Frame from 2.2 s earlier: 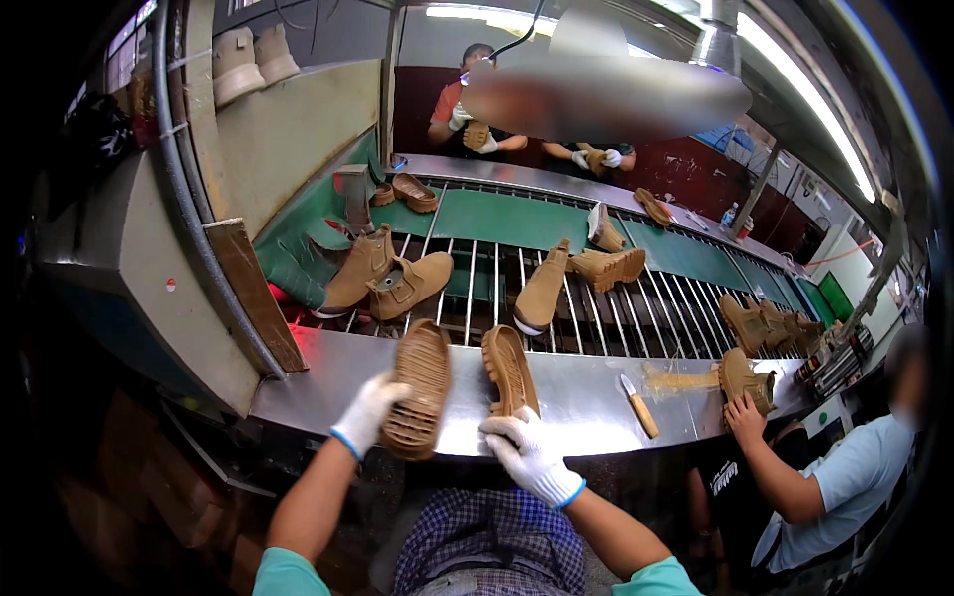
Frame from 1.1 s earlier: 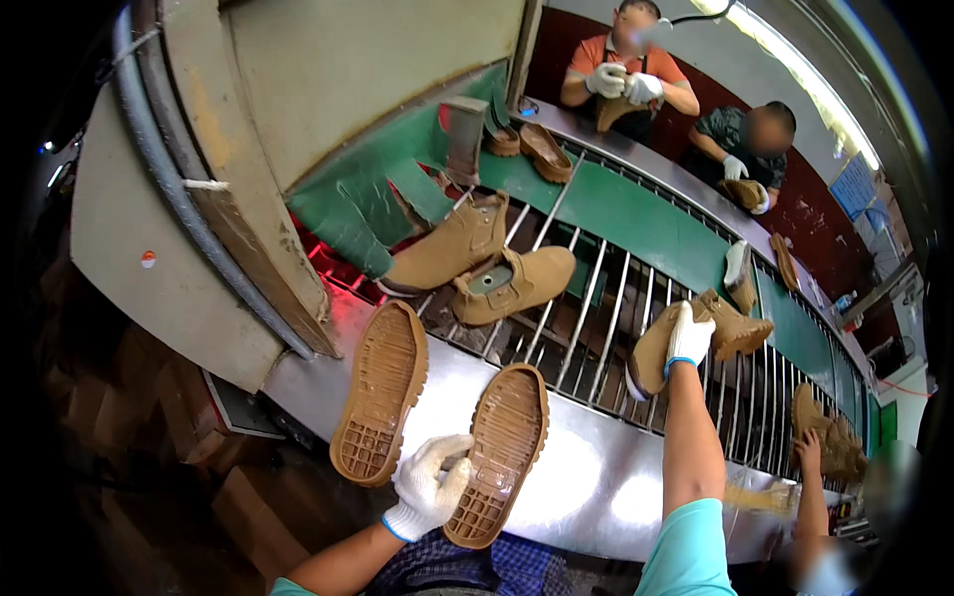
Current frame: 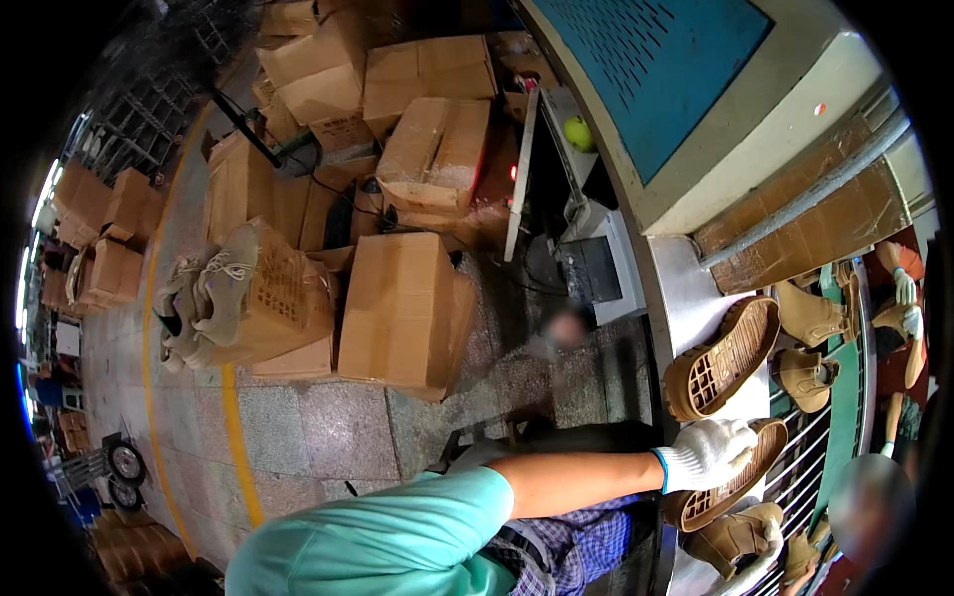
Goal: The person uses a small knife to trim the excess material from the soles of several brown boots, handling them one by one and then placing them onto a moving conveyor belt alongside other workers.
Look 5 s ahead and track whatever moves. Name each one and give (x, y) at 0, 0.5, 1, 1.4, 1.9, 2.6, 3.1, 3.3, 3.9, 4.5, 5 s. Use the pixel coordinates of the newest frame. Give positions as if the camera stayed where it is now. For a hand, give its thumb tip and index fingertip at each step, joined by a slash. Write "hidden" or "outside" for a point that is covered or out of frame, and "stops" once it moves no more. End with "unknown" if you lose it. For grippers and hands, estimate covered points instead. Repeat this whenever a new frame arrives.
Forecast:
brown rubber sole: (733, 480) (742, 476) (736, 489) (717, 484) (728, 489) (695, 591) (637, 593) (646, 587) (653, 595) outside (620, 593)
brown suede boot upper: (733, 539) (744, 544) (732, 554) (711, 591) outside outside outside outside outside outside outside
left hand: (744, 453)/(745, 442) (751, 469)/(748, 455) (738, 482)/(732, 474) (723, 466)/(737, 445) (796, 469)/(794, 459) (721, 590)/(731, 578) (680, 579)/(667, 588) (687, 586)/(671, 593) outside outside outside
right hand: (782, 521)/(763, 525) (790, 522)/(774, 521) (775, 555)/(763, 546) (686, 595)/(659, 594) outside/(594, 581) outside/(583, 593) outside/(565, 595) outside/(556, 591) outside/(557, 587) outside/(548, 583) outside/(547, 579)

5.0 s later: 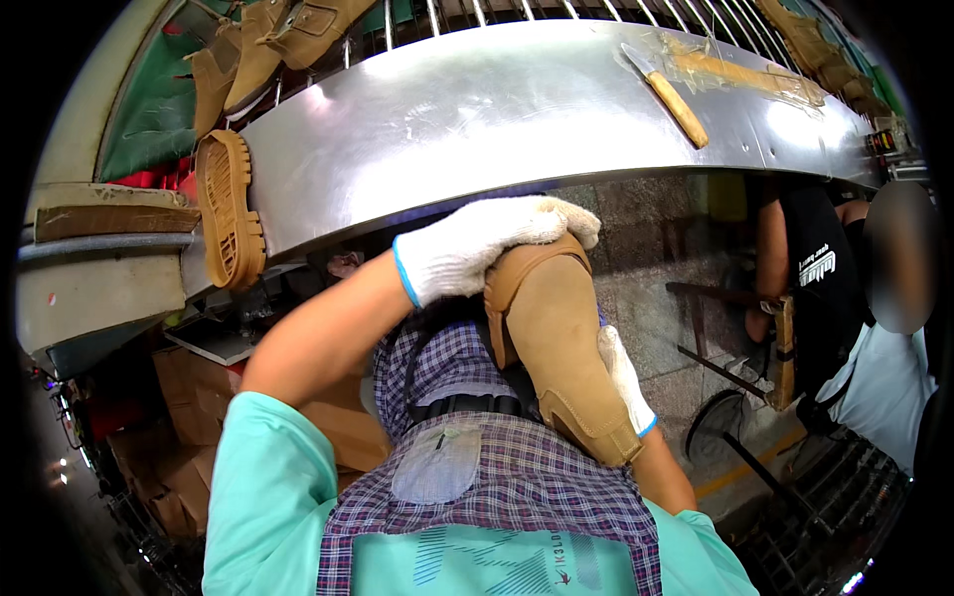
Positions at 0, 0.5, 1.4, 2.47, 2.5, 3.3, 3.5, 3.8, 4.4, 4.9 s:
brown rubber sole: (499, 305) (403, 181) (498, 208) (438, 188) (435, 186) (410, 159) (416, 161) (415, 167) (436, 191) (418, 166)
brown suede boot upper: (568, 358) (487, 270) (450, 289) (412, 276) (410, 275) (407, 265) (411, 267) (410, 273) (403, 266) (420, 260)
small wooden-handled knife: (666, 97) (666, 97) (666, 97) (654, 94) (652, 101) (413, 165) (433, 182) (425, 189) (497, 184) (480, 241)
left hand: (565, 222)/(590, 228) (421, 89)/(486, 105) (413, 125)/(451, 129) (388, 156)/(425, 138) (389, 158)/(426, 139) (397, 189)/(432, 151) (402, 193)/(436, 156) (404, 198)/(437, 161) (393, 190)/(423, 173) (359, 132)/(402, 127)
right hand: (594, 325)/(556, 330) (529, 246)/(501, 254) (391, 162)/(432, 143) (654, 115)/(658, 92) (648, 117)/(652, 99) (426, 183)/(427, 217) (430, 202)/(459, 210) (421, 205)/(452, 205) (493, 213)/(503, 219) (479, 260)/(482, 249)

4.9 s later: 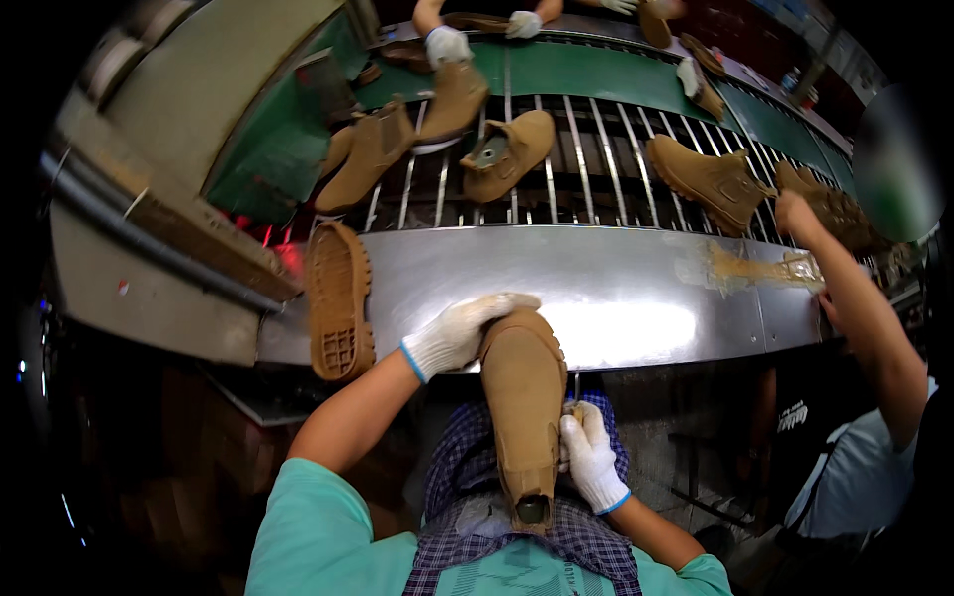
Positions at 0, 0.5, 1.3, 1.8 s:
brown rubber sole: (549, 340) (454, 425) (450, 427) (407, 344)
brown suede boot upper: (525, 410) (508, 439) (499, 446) (410, 412)
small wooden-handled knife: (574, 405) (556, 395) (672, 299) (672, 299)
left hand: (518, 300)/(534, 296) (518, 320)/(536, 318) (438, 394)/(423, 335) (357, 428)/(380, 385)
right hand: (566, 418)/(564, 407) (542, 402)/(535, 393) (555, 307)/(566, 273) (597, 253)/(569, 300)

